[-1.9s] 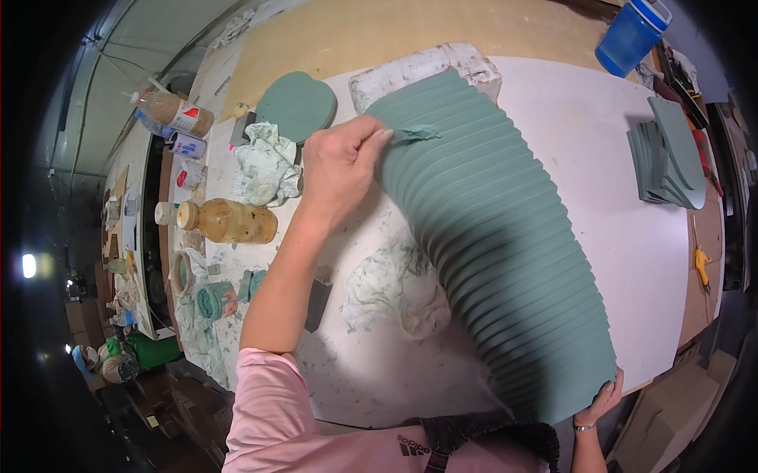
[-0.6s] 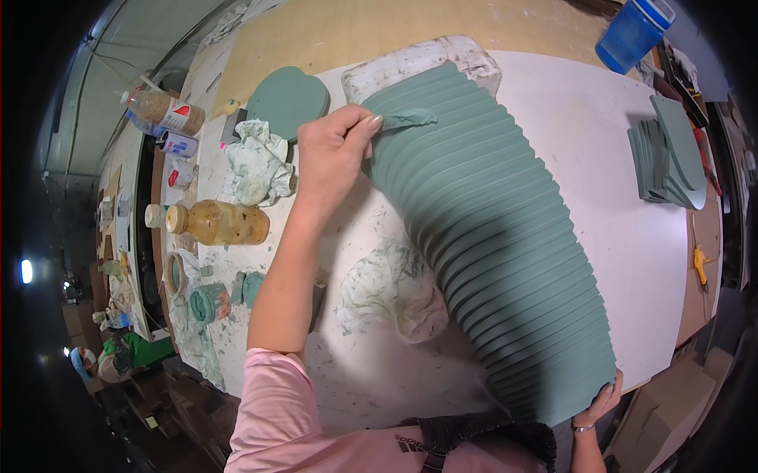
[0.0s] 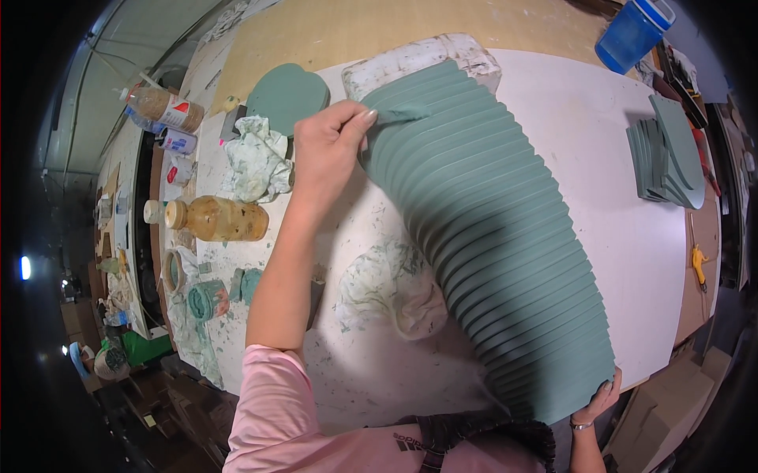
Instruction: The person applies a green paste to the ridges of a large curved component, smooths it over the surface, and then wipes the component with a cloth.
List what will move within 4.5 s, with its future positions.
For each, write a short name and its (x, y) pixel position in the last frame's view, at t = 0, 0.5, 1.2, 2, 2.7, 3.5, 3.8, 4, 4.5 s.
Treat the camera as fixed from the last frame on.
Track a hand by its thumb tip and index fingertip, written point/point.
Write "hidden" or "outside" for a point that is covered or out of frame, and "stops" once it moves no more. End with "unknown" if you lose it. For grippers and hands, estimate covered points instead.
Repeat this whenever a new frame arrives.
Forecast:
paste-covered putty knife: (386, 115) (384, 106) (390, 105) (396, 105) (418, 113) (446, 124) (450, 123) (432, 126) (437, 125)
left hand: (367, 114)/(369, 125) (370, 99)/(371, 90) (374, 100)/(375, 94) (377, 99)/(379, 94) unknown

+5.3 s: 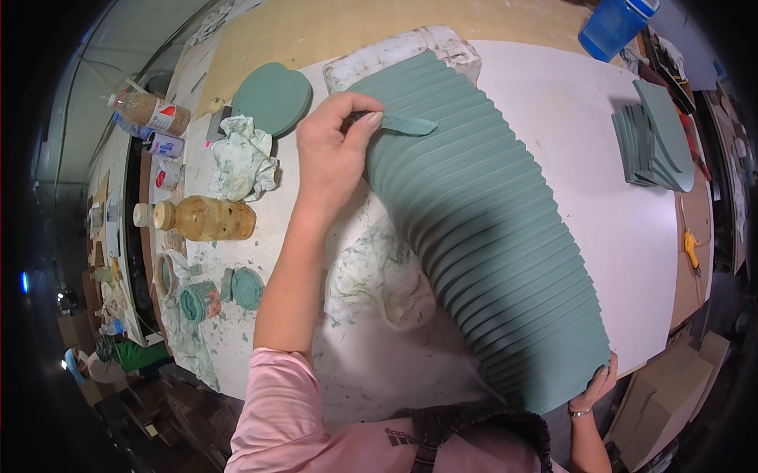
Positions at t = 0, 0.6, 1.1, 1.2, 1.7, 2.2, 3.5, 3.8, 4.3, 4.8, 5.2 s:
long stack of green rounded panels: (484, 225) (485, 224) (485, 224) (485, 225) (488, 226) (495, 225) (505, 218) (493, 229) (486, 240) (479, 244) (484, 251)
paste-covered putty knife: (392, 122) (363, 113) (371, 114) (373, 113) (369, 113) (325, 202) hidden hidden (245, 307) stops
small grey sanding pad: (226, 284) (226, 284) (226, 284) (226, 284) (226, 284) (226, 284) hidden (235, 298) (466, 245) (569, 221) (567, 218)
left hand: (377, 118)/(378, 112) (346, 109)/(348, 104) (354, 111)/(355, 103) (358, 111)/(359, 103) (351, 111)/(352, 105) (309, 206)/(310, 200) (234, 285)/(226, 278) (240, 279)/(238, 266) (440, 233)/(435, 212) (524, 206)/(546, 196) (510, 200)/(530, 190)
right hand: (606, 366)/(599, 351) (607, 365)/(599, 351) (606, 365)/(600, 351) (607, 364)/(600, 350) (606, 364)/(600, 350) (607, 360)/(600, 349) (610, 345)/(608, 332) (608, 351)/(599, 346) (601, 357)/(595, 347) stops

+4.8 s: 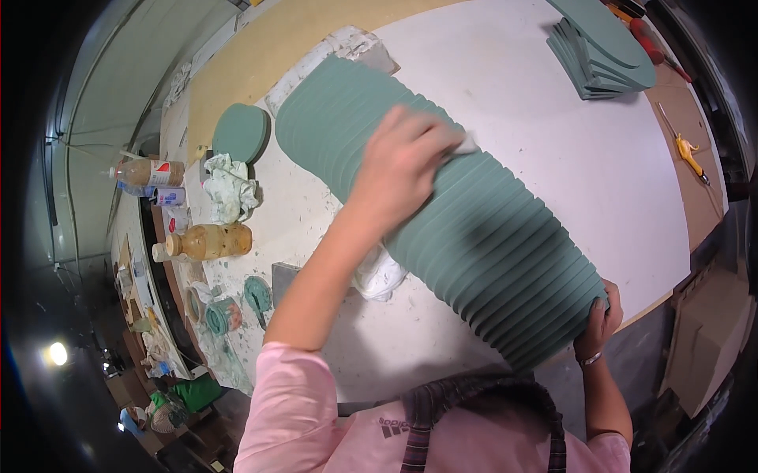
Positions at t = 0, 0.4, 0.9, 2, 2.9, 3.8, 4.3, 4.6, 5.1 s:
long stack of green rounded panels: (441, 203) (444, 207) (440, 210) (462, 221) (466, 230) (477, 253) (473, 251) (471, 240) (467, 245)
small grey sanding pad: (461, 144) (459, 140) (448, 116) (507, 216) (387, 211) (397, 338) (426, 335) (418, 335) (396, 313)
left hand: (443, 151)/(457, 134) (426, 150)/(440, 134) (410, 126)/(422, 108) (459, 175)/(476, 161) (366, 174)/(353, 148) (373, 261)/(364, 242) (401, 248)/(381, 232) (409, 261)/(396, 248) (391, 250)/(375, 240)
right hand: (602, 296)/(594, 280) (602, 296)/(593, 280) (598, 294)/(592, 278) (601, 289)/(597, 278) (599, 287)/(596, 280) (502, 150)/(496, 153) (471, 146)/(459, 161) (474, 147)/(462, 153) (468, 148)/(465, 166)

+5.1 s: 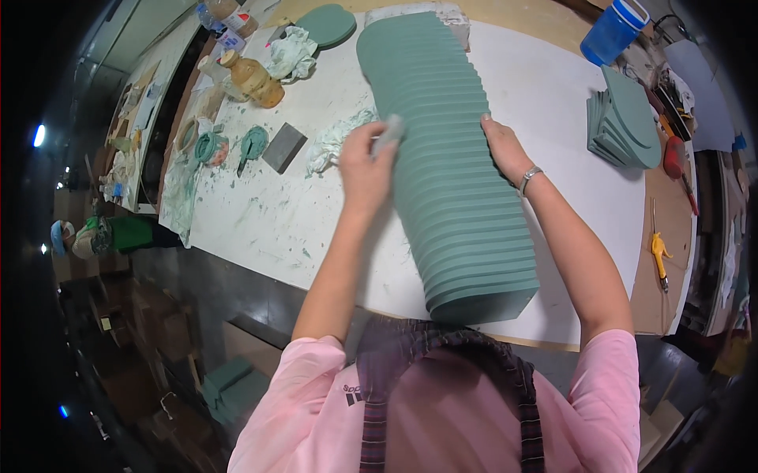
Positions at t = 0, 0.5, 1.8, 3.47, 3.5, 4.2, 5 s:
long stack of green rounded panels: (448, 163) (442, 163) (436, 155) (456, 176) (456, 176) (447, 184) (454, 182)
small grey sanding pad: (388, 134) (376, 151) (387, 127) (451, 211) (454, 212) (540, 202) (529, 292)
left hand: (390, 144)/(383, 130) (383, 159)/(376, 146) (385, 139)/(380, 126) (434, 212)/(446, 196) (438, 216)/(451, 200) (519, 195)/(534, 187) (508, 279)/(526, 275)
right hand: (484, 115)/(474, 132) (490, 110)/(483, 136) (495, 113)/(492, 141) (541, 147)/(514, 148) (552, 162)/(522, 157) (488, 305)/(510, 246) (486, 300)/(511, 250)

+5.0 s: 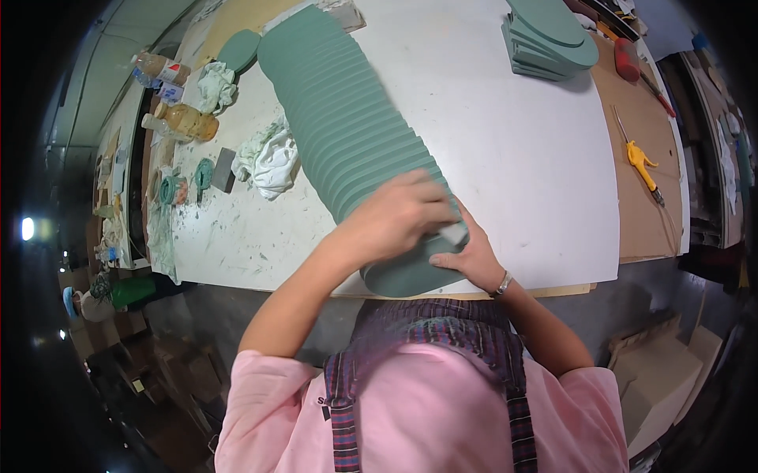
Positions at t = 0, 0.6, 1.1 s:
long stack of green rounded panels: (355, 148) (346, 136) (356, 126)
small grey sanding pad: (452, 232) (227, 197) (199, 183)
left hand: (434, 227)/(452, 217) (232, 205)/(226, 196) (239, 157)/(233, 147)
right hand: (431, 257)/(447, 198) (445, 257)/(450, 212) (463, 262)/(479, 224)

